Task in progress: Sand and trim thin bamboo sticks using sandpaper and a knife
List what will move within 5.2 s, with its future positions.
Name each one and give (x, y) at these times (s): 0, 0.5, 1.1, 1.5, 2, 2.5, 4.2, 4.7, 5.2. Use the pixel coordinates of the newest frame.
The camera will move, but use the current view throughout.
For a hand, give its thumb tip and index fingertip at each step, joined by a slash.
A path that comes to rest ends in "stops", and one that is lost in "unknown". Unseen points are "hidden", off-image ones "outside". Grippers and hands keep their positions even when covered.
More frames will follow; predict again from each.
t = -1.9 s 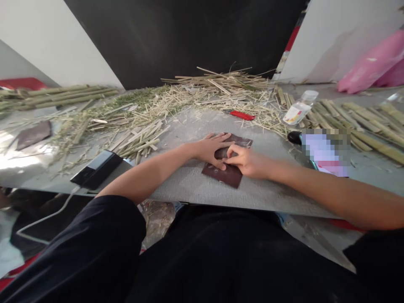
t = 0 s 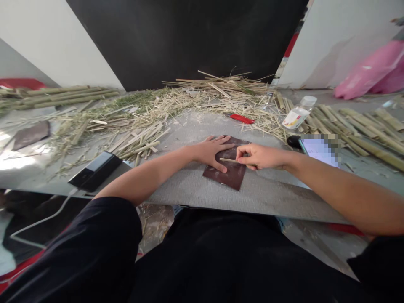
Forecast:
short thin bamboo stick: (230, 161) (227, 159) (226, 162) (228, 151) (229, 152) (228, 161) (227, 160) (227, 153) (228, 152)
left hand: (225, 171)/(236, 144) (228, 169)/(226, 155) stops
right hand: (233, 163)/(241, 163) (236, 159)/(236, 164) (232, 157)/(232, 162) (234, 156)/(234, 161) (237, 155)/(235, 159) (232, 159)/(233, 162) (229, 156)/(236, 161) stops

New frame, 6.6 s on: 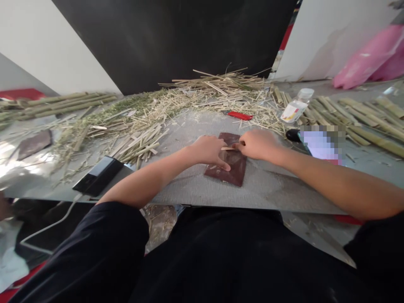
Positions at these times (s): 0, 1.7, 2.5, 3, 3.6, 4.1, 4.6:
short thin bamboo stick: (229, 149) (229, 157) (229, 159) (228, 157) (227, 155) (230, 147) (230, 149)
right hand: (234, 145)/(244, 149) (230, 152)/(238, 158) (229, 151)/(237, 158) unknown

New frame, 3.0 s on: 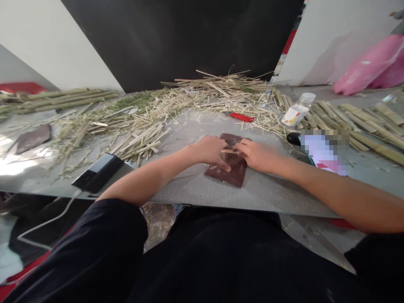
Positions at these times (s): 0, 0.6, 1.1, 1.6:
short thin bamboo stick: (229, 159) (228, 157) (231, 148) (230, 151)

